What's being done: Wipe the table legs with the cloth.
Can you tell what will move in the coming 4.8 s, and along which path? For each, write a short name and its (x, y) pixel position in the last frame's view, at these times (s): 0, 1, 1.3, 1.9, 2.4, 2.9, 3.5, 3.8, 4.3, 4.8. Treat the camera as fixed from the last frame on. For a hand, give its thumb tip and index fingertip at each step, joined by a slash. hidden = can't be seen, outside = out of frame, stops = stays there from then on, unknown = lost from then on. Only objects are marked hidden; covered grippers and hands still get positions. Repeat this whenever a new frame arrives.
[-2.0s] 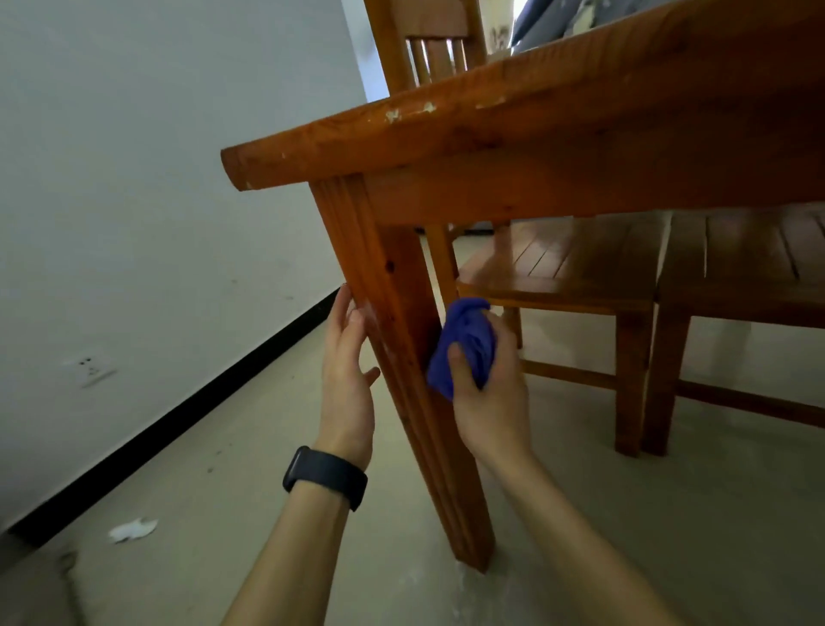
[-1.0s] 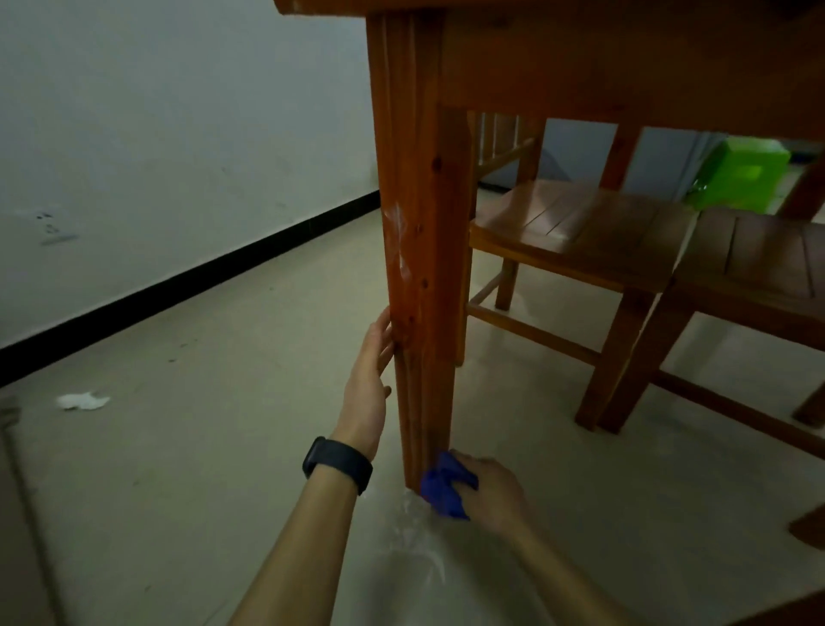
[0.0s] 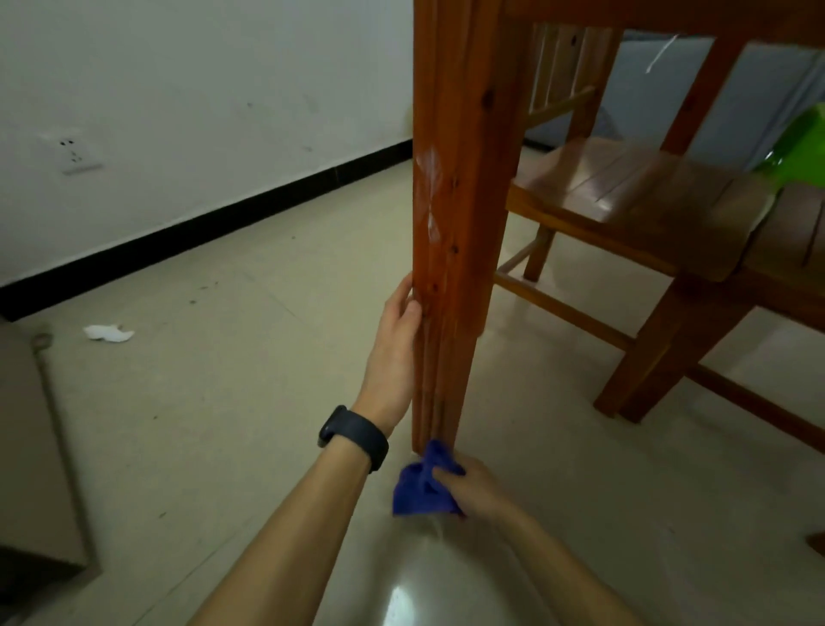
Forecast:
blue cloth: (427, 483) (449, 87) (411, 327) (431, 346) (436, 333) (437, 300) (427, 349) (417, 355) (416, 379) (419, 418)
left hand: (415, 295)/(413, 268) (509, 69)/(427, 15) (436, 333)/(404, 285) (453, 403)/(435, 335) (452, 384)/(444, 323) (457, 345)/(447, 282) (430, 388)/(437, 342) (420, 398)/(427, 345) (418, 428)/(425, 367) (416, 465)/(422, 404)
right hand: (432, 462)/(432, 453) (514, 79)/(483, 75) (486, 181)/(460, 179) (479, 189)/(472, 191) (455, 278)/(466, 231) (464, 306)/(449, 279) (473, 305)/(457, 272) (435, 323)/(454, 278) (436, 340)/(462, 294) (437, 344)/(465, 304)

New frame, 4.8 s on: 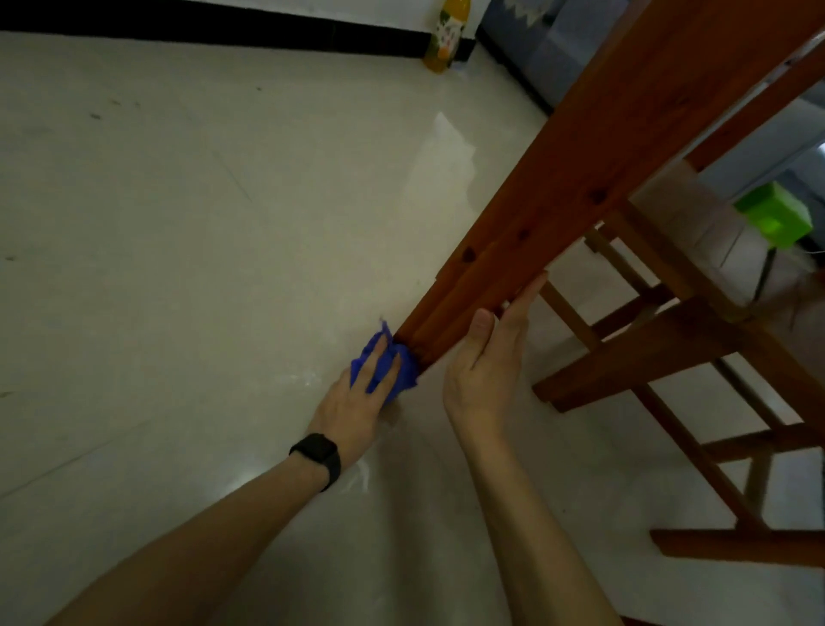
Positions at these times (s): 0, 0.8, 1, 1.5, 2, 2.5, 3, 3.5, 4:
blue cloth: (384, 365) (349, 410) (362, 425) (383, 411) (355, 330) (401, 385) (434, 338) (512, 197) (397, 192)
left hand: (365, 413)/(394, 352) (343, 408)/(346, 384) (357, 406)/(365, 420) (383, 413)/(382, 412) (344, 320)/(383, 315) (411, 359)/(424, 334) (462, 304)/(464, 299) (533, 227)/(555, 159) (415, 191)/(392, 148)
right hand: (485, 305)/(540, 271) (483, 306)/(542, 273) (482, 306)/(539, 271) (484, 301)/(538, 265) (479, 365)/(461, 348) (438, 368)/(438, 351) (448, 360)/(455, 321) (524, 331)/(535, 300) (603, 194)/(721, 145)

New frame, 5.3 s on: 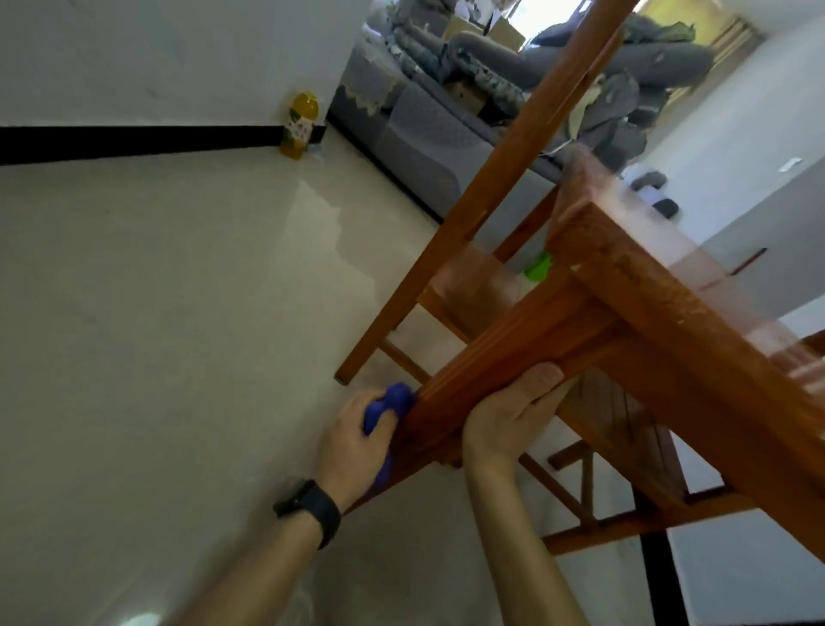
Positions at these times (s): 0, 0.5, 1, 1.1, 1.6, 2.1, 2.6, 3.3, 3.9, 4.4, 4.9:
blue cloth: (388, 416) (389, 410) (383, 405) (405, 384) (399, 372) (418, 314) (338, 389) (294, 477) (270, 478) (440, 362) (360, 416)
left hand: (396, 409)/(397, 402) (391, 394)/(395, 383) (391, 387)/(400, 381) (410, 370)/(420, 363) (405, 368)/(416, 363) (417, 322)/(431, 309) (333, 398)/(342, 382) (296, 483)/(305, 465) (273, 458)/(279, 460) (449, 318)/(479, 350) (389, 389)/(401, 406)

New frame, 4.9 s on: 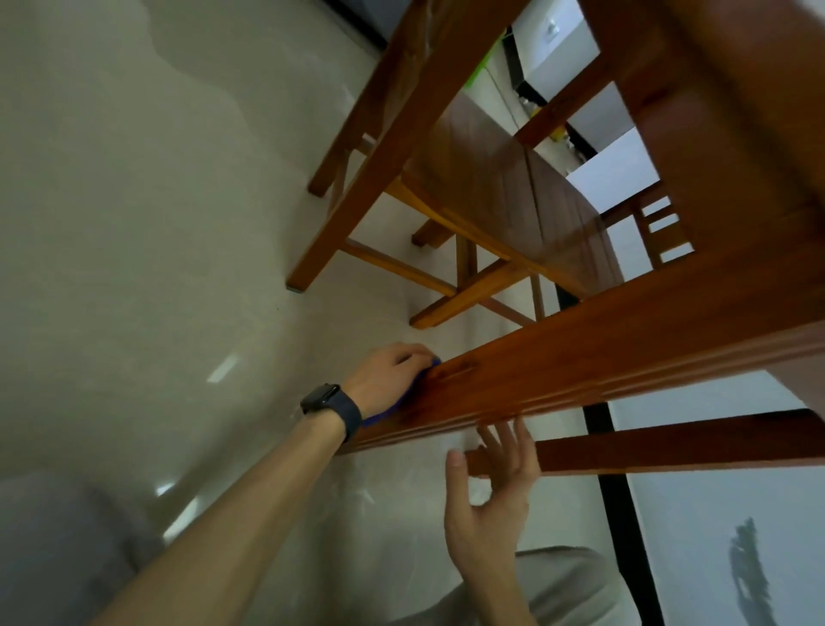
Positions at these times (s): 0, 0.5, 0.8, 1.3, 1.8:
blue cloth: (410, 388) (487, 344) (586, 276) (435, 366) (351, 405)
left hand: (433, 350)/(450, 362) (524, 311)/(519, 328) (644, 234)/(578, 230) (442, 347)/(458, 344) (368, 387)/(374, 391)
right hand: (450, 450)/(527, 412) (542, 392)/(653, 373) (544, 389)/(655, 370) (459, 406)/(559, 392) (436, 416)/(524, 397)

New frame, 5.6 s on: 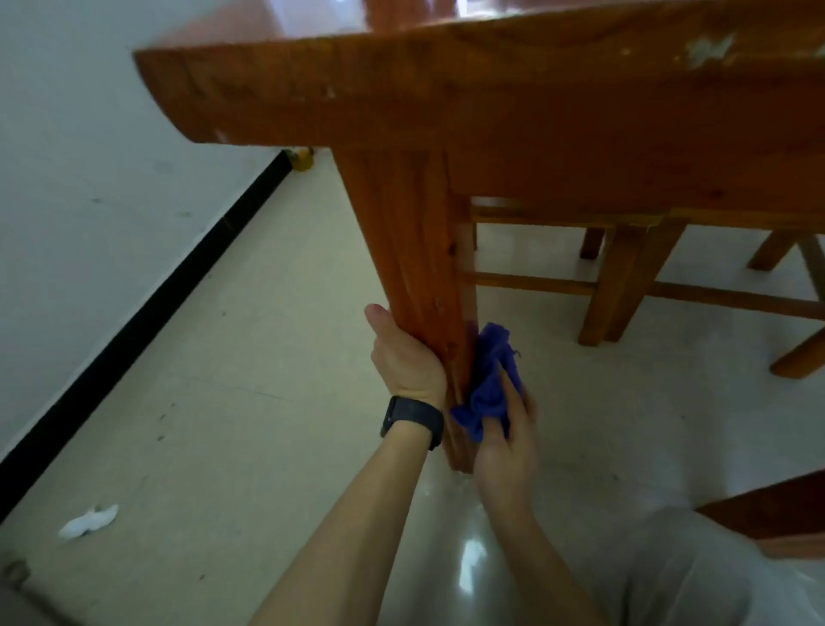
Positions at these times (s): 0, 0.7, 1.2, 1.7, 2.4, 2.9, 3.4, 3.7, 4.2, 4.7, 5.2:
blue cloth: (490, 381) (477, 411) (475, 401) (460, 490) (453, 455) (439, 441) (378, 527) (196, 572) outside outside outside
left hand: (366, 295)/(415, 301) (390, 314)/(407, 286) (397, 326)/(413, 286) (453, 478)/(446, 444) (441, 442)/(437, 423) (432, 450)/(432, 439) (360, 528)/(373, 499) (149, 593)/(208, 535) outside outside outside
right hand: (487, 399)/(499, 365) (476, 425)/(491, 375) (450, 411)/(492, 363) (450, 535)/(458, 460) (428, 402)/(464, 351) (421, 396)/(447, 362) (431, 466)/(442, 430) (225, 577)/(275, 497) outside outside outside

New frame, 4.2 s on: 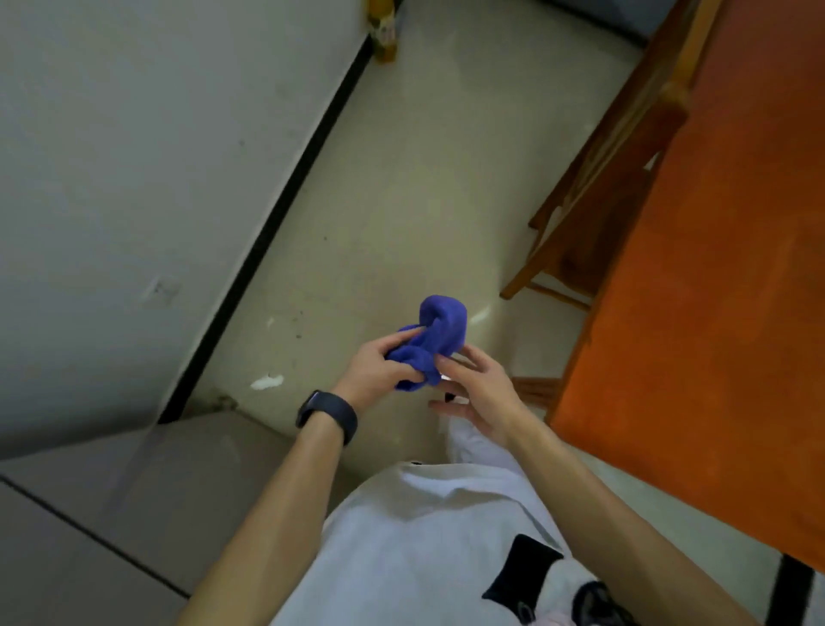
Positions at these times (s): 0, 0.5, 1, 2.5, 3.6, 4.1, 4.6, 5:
blue cloth: (431, 338) (458, 132) outside outside outside outside outside outside
left hand: (424, 378)/(429, 332) (429, 152)/(421, 141) outside outside outside outside outside outside
right hand: (436, 357)/(435, 343) (490, 132)/(496, 129) outside outside outside outside outside outside

